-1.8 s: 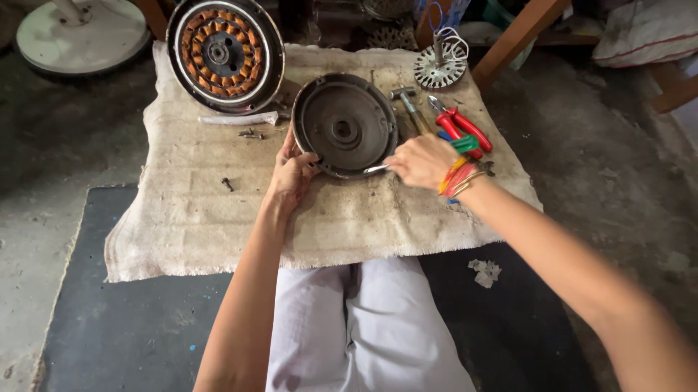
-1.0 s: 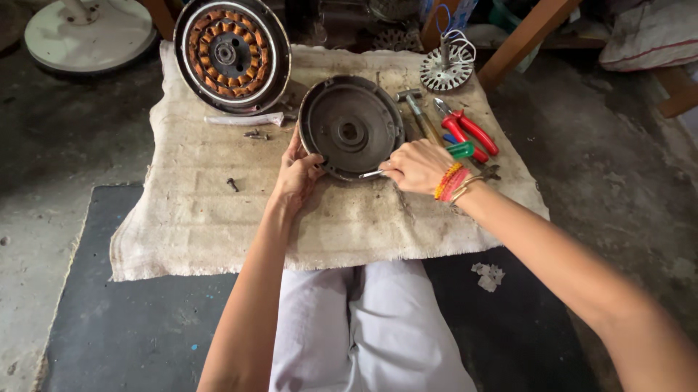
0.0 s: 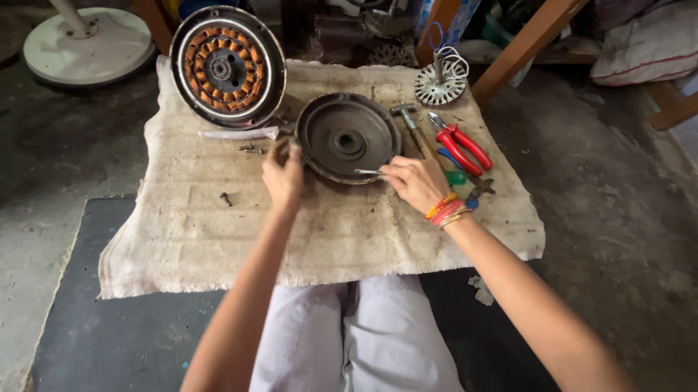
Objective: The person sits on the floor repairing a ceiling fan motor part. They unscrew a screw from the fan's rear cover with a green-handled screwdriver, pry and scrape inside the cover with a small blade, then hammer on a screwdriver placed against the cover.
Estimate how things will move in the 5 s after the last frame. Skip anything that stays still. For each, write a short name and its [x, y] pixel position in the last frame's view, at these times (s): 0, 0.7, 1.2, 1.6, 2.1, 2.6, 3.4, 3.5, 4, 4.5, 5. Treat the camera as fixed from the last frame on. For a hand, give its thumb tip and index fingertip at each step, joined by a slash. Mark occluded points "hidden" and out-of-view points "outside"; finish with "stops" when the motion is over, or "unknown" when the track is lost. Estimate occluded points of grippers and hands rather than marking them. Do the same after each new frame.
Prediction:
green-handled screwdriver: [418, 176] [408, 177] [418, 180] [418, 186] [407, 195] [405, 187] [410, 181] [407, 192] [418, 173] [404, 145] [378, 128]
left hand: [296, 140]/[283, 131] [321, 159]/[317, 137] [321, 161]/[317, 138] [321, 161]/[318, 141] [321, 158]/[315, 136] [322, 160]/[318, 140] [323, 159]/[320, 139] [323, 159]/[320, 139] [323, 158]/[320, 141] [322, 156]/[317, 144] [349, 158]/[349, 123]
right hand: [384, 177]/[382, 172] [381, 185]/[372, 173] [384, 187]/[384, 187] [382, 191]/[379, 185] [372, 186]/[370, 182] [372, 192]/[356, 175] [376, 190]/[362, 174] [371, 194]/[358, 176] [395, 183]/[372, 176] [388, 161]/[379, 160] [362, 155]/[370, 152]

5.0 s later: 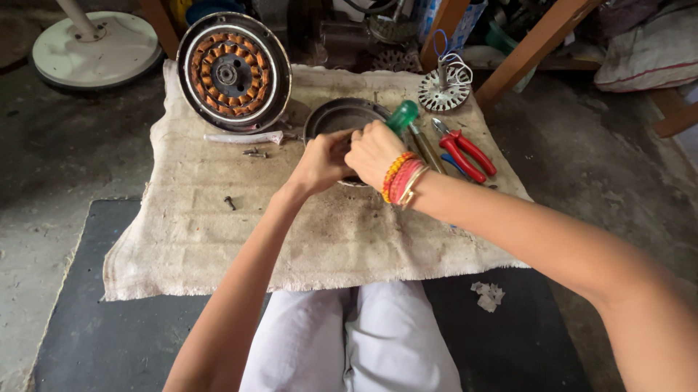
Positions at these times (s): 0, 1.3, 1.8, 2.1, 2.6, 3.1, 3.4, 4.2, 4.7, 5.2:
green-handled screwdriver: [382, 133] [349, 130] [363, 137] [363, 136] [350, 130] [346, 136] [357, 140] [363, 144] [358, 143] [347, 136]
wooden-handled hammer: hidden [440, 100] [430, 104] [439, 105] [458, 104] [421, 124] [425, 134] [443, 105] [457, 94] [452, 101]
left hand: [352, 163]/[353, 128] [346, 165]/[353, 149] [349, 165]/[356, 149] [351, 165]/[357, 150] [348, 164]/[351, 153] [343, 178]/[345, 158] [346, 176]/[348, 161] [347, 177]/[351, 162] [346, 176]/[349, 161] [344, 173]/[345, 158]
right hand: [366, 159]/[373, 157] [435, 134]/[443, 118] [441, 122]/[441, 93] [451, 127]/[445, 91] [457, 128]/[460, 90] [429, 145]/[428, 105] [441, 153]/[430, 110] [438, 135]/[438, 95] [449, 127]/[453, 82] [452, 127]/[455, 90]

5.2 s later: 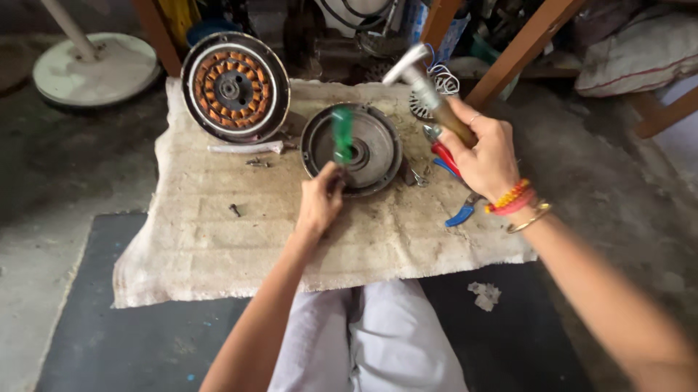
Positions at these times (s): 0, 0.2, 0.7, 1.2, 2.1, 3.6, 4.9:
round dark metal fan cover: [351, 149] [351, 149] [351, 149] [350, 150] [357, 148] [344, 153] [328, 164]
green-handled screwdriver: [342, 146] [312, 138] [353, 154] [395, 193] [401, 198] [402, 179] [404, 138]
wooden-handled hammer: [442, 109] [441, 151] [435, 155] stops
left hand: [341, 181]/[341, 166] [333, 175]/[327, 159] [340, 184]/[341, 172] [318, 170]/[306, 149] [320, 185]/[314, 148] [332, 192]/[305, 169] [367, 207]/[365, 182]
right hand: [442, 133]/[444, 98] [434, 158]/[438, 137] [354, 165]/[354, 113] [401, 200]/[391, 183] [403, 205]/[392, 192] [403, 188]/[398, 174] [411, 136]/[403, 109]

